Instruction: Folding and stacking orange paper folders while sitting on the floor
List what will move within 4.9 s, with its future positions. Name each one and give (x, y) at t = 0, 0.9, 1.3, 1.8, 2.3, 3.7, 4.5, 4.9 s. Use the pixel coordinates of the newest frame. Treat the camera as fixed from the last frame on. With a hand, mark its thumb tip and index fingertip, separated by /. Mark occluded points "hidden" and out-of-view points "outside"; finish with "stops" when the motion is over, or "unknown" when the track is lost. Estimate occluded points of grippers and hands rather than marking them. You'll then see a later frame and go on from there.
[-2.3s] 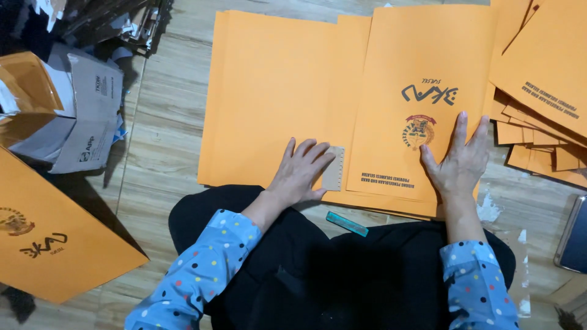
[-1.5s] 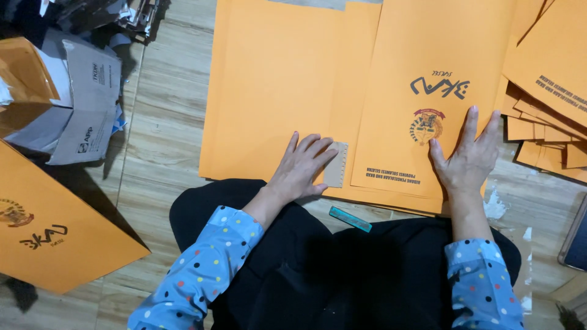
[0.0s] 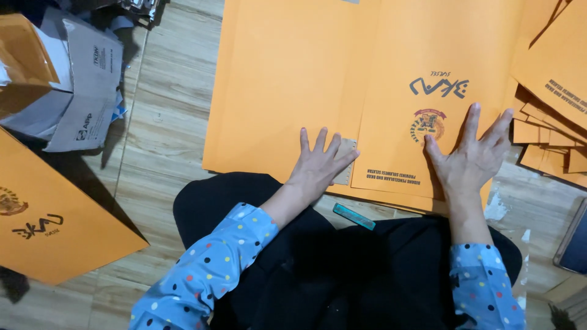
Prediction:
left hand: (333, 183)/(357, 150) (333, 182)/(354, 149) (330, 185)/(341, 140) (329, 184)/(335, 136) stops
right hand: (430, 131)/(476, 103) (430, 143)/(490, 119) stops

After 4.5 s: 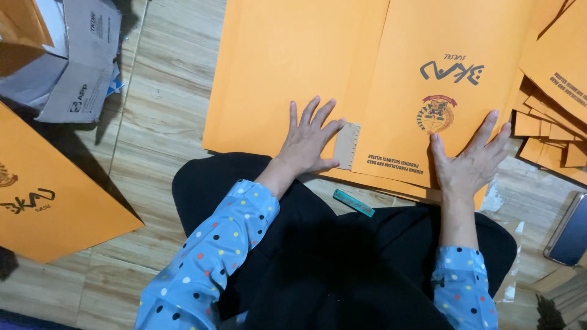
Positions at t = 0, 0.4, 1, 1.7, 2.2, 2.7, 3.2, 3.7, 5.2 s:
left hand: (337, 166)/(342, 123) (334, 171)/(343, 123) (333, 171)/(341, 122) (334, 149)/(352, 135) (348, 170)/(354, 135) (348, 175)/(350, 141) (348, 176)/(357, 135) (348, 172)/(352, 148) (336, 160)/(342, 112)
right hand: (434, 133)/(497, 113) (435, 132)/(497, 112) (435, 132)/(497, 112) (434, 133)/(498, 113) (435, 133)/(498, 113) (433, 134)/(493, 117) (430, 133)/(489, 118) (425, 139)/(475, 123) (426, 141)/(476, 125)

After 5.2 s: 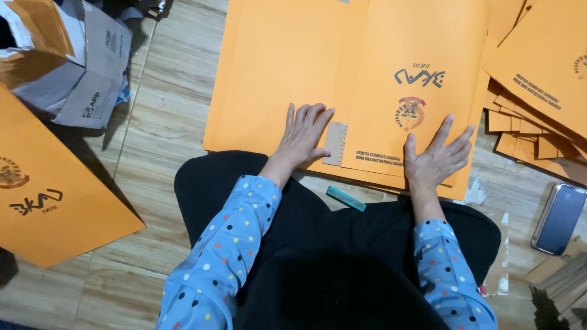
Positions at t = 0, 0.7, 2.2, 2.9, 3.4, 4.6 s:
small notched cardboard piece: (336, 144) (338, 145) (345, 157) (332, 142) (334, 145) (336, 144)
left hand: (329, 155)/(332, 110) (332, 148)/(334, 124) (342, 181)/(345, 142) (324, 166)/(331, 133) (330, 167)/(338, 137) (333, 157)/(340, 139)
right hand: (409, 133)/(452, 116) (410, 133)/(451, 116) (415, 135)/(452, 117) (415, 134)/(452, 118) (417, 134)/(454, 116) (425, 133)/(465, 118)

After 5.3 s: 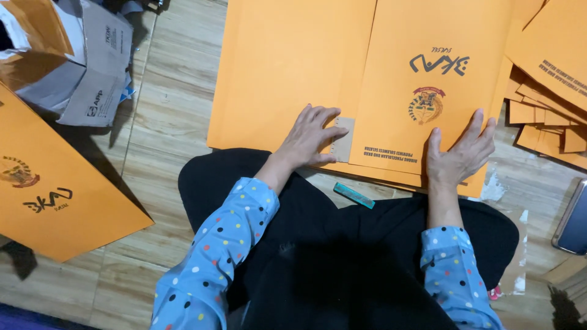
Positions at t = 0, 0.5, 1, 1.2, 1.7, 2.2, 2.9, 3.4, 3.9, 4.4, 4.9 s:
left hand: (335, 161)/(344, 133) (336, 162)/(347, 132) (335, 162)/(347, 130) (336, 163)/(346, 130) (336, 160)/(355, 133) (336, 157)/(355, 134) (333, 160)/(356, 136) (341, 149)/(354, 140) (334, 158)/(349, 136) stops
right hand: (438, 128)/(481, 112) (438, 130)/(484, 112) (438, 129)/(483, 112) (439, 130)/(483, 112) (435, 127)/(481, 111) (436, 127)/(483, 112) (360, 157)/(373, 129) (356, 167)/(351, 156) (537, 192)/(558, 184) (526, 233)/(532, 237) (527, 232)/(525, 236)

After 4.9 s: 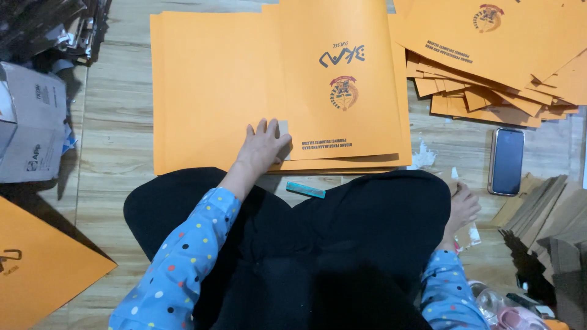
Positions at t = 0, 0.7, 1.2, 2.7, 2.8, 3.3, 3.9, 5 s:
right hand: (462, 187)/(463, 191) (468, 188)/(512, 190) (469, 188)/(510, 188) (468, 189)/(510, 190) (468, 188)/(512, 191) (432, 127)/(464, 112) (346, 126)/(380, 95) (341, 126)/(376, 94)

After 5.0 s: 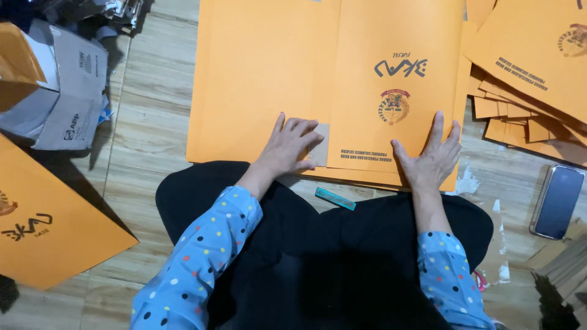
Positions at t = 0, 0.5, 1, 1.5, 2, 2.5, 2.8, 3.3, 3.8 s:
left hand: (313, 168)/(316, 141) (324, 155)/(321, 145) (328, 156)/(324, 140) (320, 159)/(323, 144) (327, 146)/(326, 145) (325, 161)/(322, 144) (322, 155)/(322, 145) stops
right hand: (391, 139)/(440, 112) (391, 138)/(436, 111) (391, 136)/(433, 109) (389, 137)/(430, 109) (393, 139)/(436, 111) (391, 139)/(439, 111) (392, 138)/(442, 111) (396, 138)/(434, 113) (395, 141)/(429, 117)

